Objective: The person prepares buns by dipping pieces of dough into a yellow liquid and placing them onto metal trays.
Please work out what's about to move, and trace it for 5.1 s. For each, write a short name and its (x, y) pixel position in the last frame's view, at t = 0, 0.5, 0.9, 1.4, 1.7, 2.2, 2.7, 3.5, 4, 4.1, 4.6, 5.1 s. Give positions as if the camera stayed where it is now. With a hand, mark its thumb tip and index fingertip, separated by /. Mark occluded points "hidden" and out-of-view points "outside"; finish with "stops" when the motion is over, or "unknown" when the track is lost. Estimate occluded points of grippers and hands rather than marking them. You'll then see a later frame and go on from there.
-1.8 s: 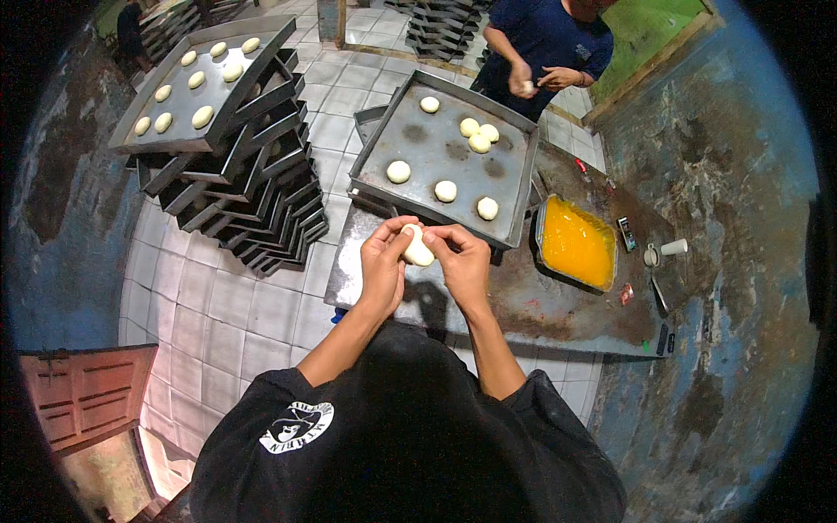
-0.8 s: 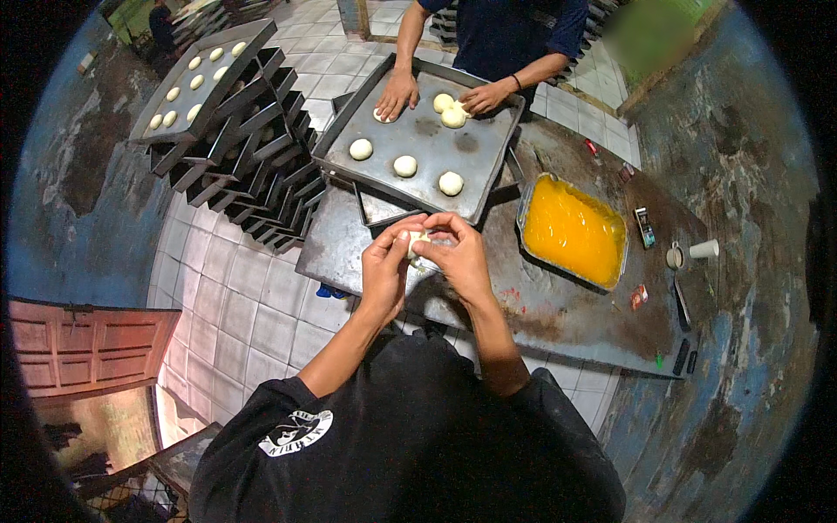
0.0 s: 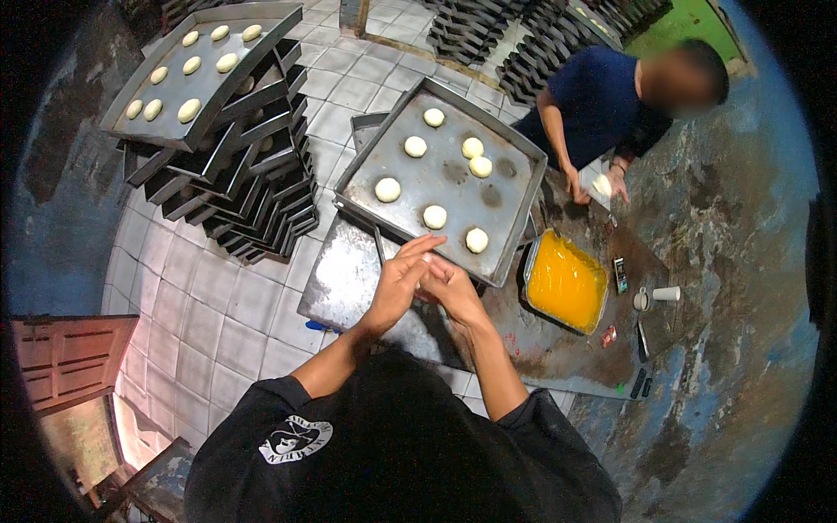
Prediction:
pale dough ball: (461, 216) (452, 173) stops
pale dough ball: (480, 166) (480, 166) (480, 166) (482, 186) (467, 266) (394, 312) (392, 338) (446, 331) (437, 313) (429, 313) (431, 302) (456, 313)
small metal spoon: hidden (437, 313) (437, 313) (437, 313) (437, 313) (432, 313) (542, 289) (536, 286) (437, 318) (426, 315) stops
left hand: (426, 257)/(440, 267) (290, 256)/(297, 252) (255, 270)/(261, 268) (346, 245)/(351, 242) (456, 262)/(456, 254) (368, 302)/(388, 297) (372, 328)/(382, 320) (427, 315)/(441, 311) (410, 295)/(432, 289) (395, 294)/(423, 288) (418, 316)/(414, 284) (446, 310)/(444, 283)
right hand: (417, 273)/(415, 256) (447, 184)/(456, 169) (443, 174)/(448, 155) (489, 184)/(486, 181) (492, 247)/(472, 246) (438, 318)/(443, 310) (538, 296)/(545, 295) (534, 299)/(536, 302) (440, 329)/(440, 331) (431, 321)/(432, 322) (430, 315)/(432, 280) (455, 320)/(462, 294)

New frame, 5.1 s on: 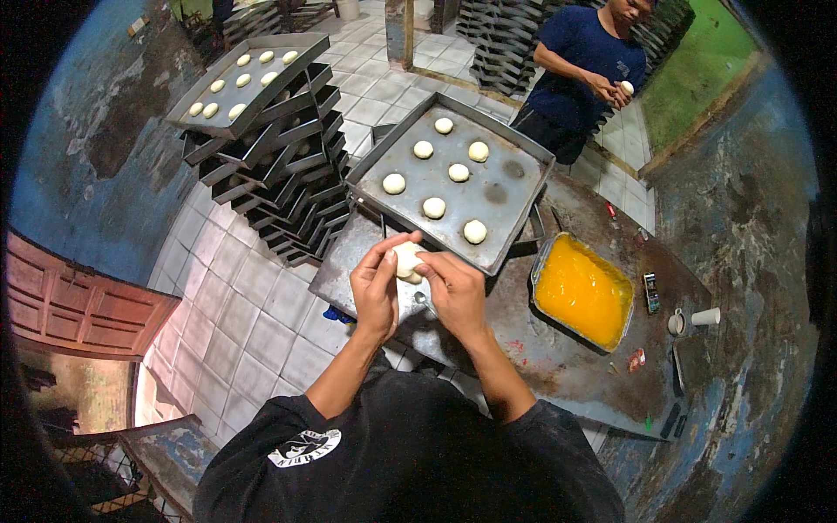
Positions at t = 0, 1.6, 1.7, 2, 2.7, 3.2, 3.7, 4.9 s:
pale dough ball: (408, 260) (446, 264) (445, 264) (450, 253) (491, 194) stops
square metal baking tray: (451, 180) (451, 180) (451, 180) (451, 180) (451, 180) (451, 180) (445, 162) (449, 180)
left hand: (398, 255)/(402, 234) (437, 240)/(447, 248) (435, 237)/(445, 245) (437, 223)/(454, 238) (316, 219)/(320, 217) (321, 236)/(327, 236) (403, 227)/(405, 227) (365, 238)/(375, 237)
right hand: (416, 275)/(422, 249) (451, 272)/(456, 254) (449, 271)/(454, 252) (446, 248)/(462, 228) (509, 185)/(527, 178) (486, 170)/(517, 158) (435, 198)/(445, 194) (419, 235)/(423, 233)

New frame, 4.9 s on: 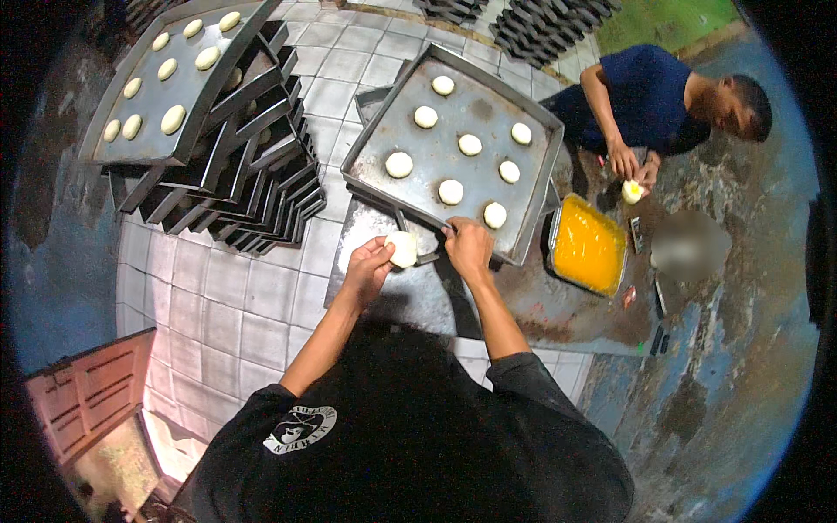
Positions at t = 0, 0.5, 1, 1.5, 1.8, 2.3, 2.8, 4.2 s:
pale dough ball: (402, 248) (410, 284) (404, 287) (415, 298) (417, 310) (446, 297) (443, 281) (422, 291)
small metal spoon: hidden hidden (446, 287) (565, 251) (550, 241) (552, 245) (549, 269) hidden
left hand: (389, 246)/(396, 240) (393, 258)/(416, 263) (396, 264)/(415, 269) (412, 289)/(424, 284) (416, 301)/(426, 296) (447, 285)/(457, 284) (443, 264)/(454, 262) (406, 320)/(418, 278)
right hand: (446, 228)/(448, 224) (438, 268)/(417, 268) (449, 294)/(449, 286) (565, 260)/(568, 258) (549, 248)/(554, 245) (550, 251)/(557, 247) (553, 280)/(549, 283) (420, 310)/(430, 276)

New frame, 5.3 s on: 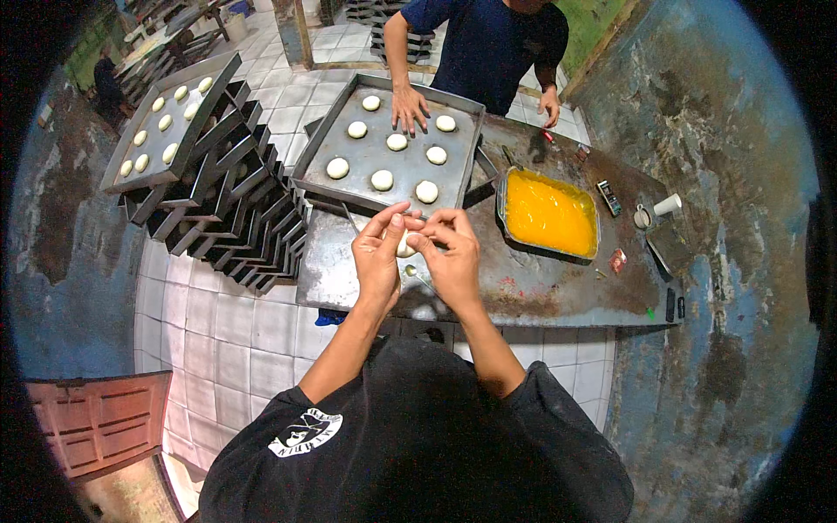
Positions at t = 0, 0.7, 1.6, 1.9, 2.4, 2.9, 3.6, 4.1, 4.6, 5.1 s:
pale dough ball: (407, 245) (442, 251) (388, 226) (373, 219) (380, 206) stops
pale dough ball: hidden hidden hidden hidden (381, 149) (381, 149) (415, 224) (387, 297) (376, 295) (433, 245)
small metal spoon: (413, 272) (413, 272) (413, 272) (413, 272) (413, 272) (413, 272) hidden hidden (420, 260) (512, 220)
left hand: (398, 216)/(403, 203) (431, 246)/(438, 238) (367, 198)/(388, 206) (331, 217)/(337, 211) (262, 248)/(268, 247) (245, 266)/(251, 266) (405, 212)/(402, 200) (377, 294)/(381, 290) (375, 297)/(370, 286) (419, 228)/(432, 226)
right hand: (416, 239)/(418, 230) (451, 249)/(453, 239) (372, 222)/(374, 215) (372, 213)/(366, 215) (394, 203)/(397, 190) (364, 182)/(368, 160) (423, 197)/(414, 199) (406, 276)/(405, 278) (420, 275)/(423, 274) (517, 228)/(522, 226)

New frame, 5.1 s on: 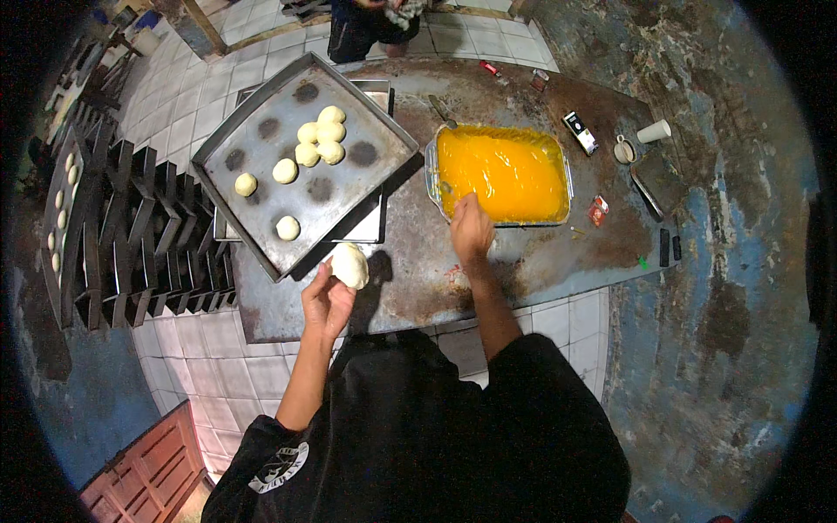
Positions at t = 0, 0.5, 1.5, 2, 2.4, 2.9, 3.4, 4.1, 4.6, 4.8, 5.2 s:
pale dough ball: (349, 265) (333, 259) (308, 325) (344, 320) (326, 326) (345, 340) (346, 353) (352, 323) (331, 247) (326, 228) (317, 188)
small metal spoon: (451, 195) (456, 188) (350, 295) hidden hidden hidden hidden hidden hidden hidden (353, 295)
left hand: (319, 265)/(338, 252) (308, 250)/(324, 239) (267, 334)/(289, 313) (345, 351)/(328, 315) (316, 334)/(303, 316) (324, 345)/(322, 320) (346, 380)/(360, 348) (330, 315)/(344, 306) (268, 273)/(294, 273) (269, 271)/(291, 258) (208, 287)/(213, 280)
right hand: (457, 207)/(464, 203) (459, 192)/(467, 194) (341, 296)/(342, 285) (353, 337)/(328, 307) (344, 351)/(334, 330) (351, 356)/(346, 335) (355, 359)/(354, 350) (348, 324)/(350, 315) (299, 281)/(299, 255) (287, 293)/(284, 277) (310, 186)/(324, 178)

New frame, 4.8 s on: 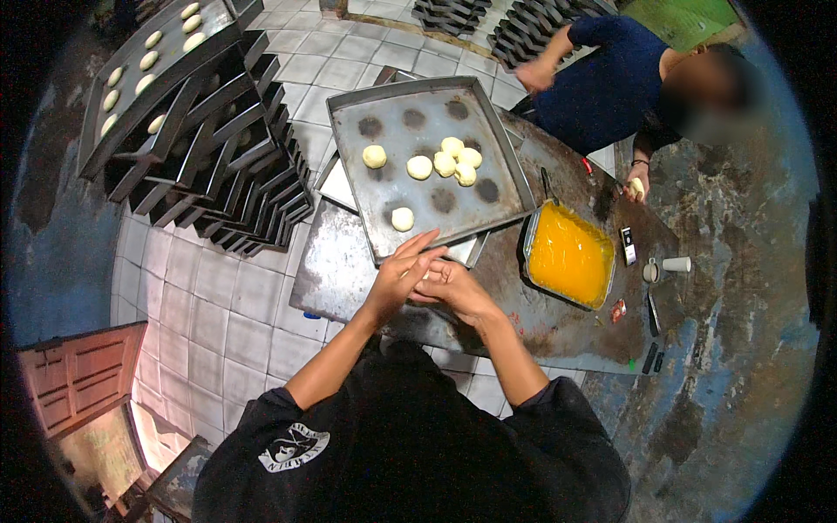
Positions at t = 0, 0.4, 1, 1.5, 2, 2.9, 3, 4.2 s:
pale dough ball: (456, 240) (445, 199) stops
pale dough ball: (374, 156) (374, 156) (373, 157) (390, 228) (403, 314) (380, 324) (378, 324) (431, 312)
small metal spoon: hidden (429, 305) (429, 305) (429, 305) (474, 288) (539, 260) (538, 258) (439, 319)
left hand: (423, 256)/(438, 253) (301, 233)/(309, 229) (276, 234)/(284, 230) (381, 228)/(384, 220) (370, 309)/(394, 297) (360, 317)/(374, 310) (357, 318)/(371, 310) (408, 300)/(429, 291)
right hand: (415, 282)/(407, 265) (443, 195)/(454, 194) (393, 159)/(404, 160) (416, 216)/(398, 220) (420, 290)/(417, 291) (543, 266)/(544, 264) (541, 264)/(543, 262) (447, 330)/(448, 328)

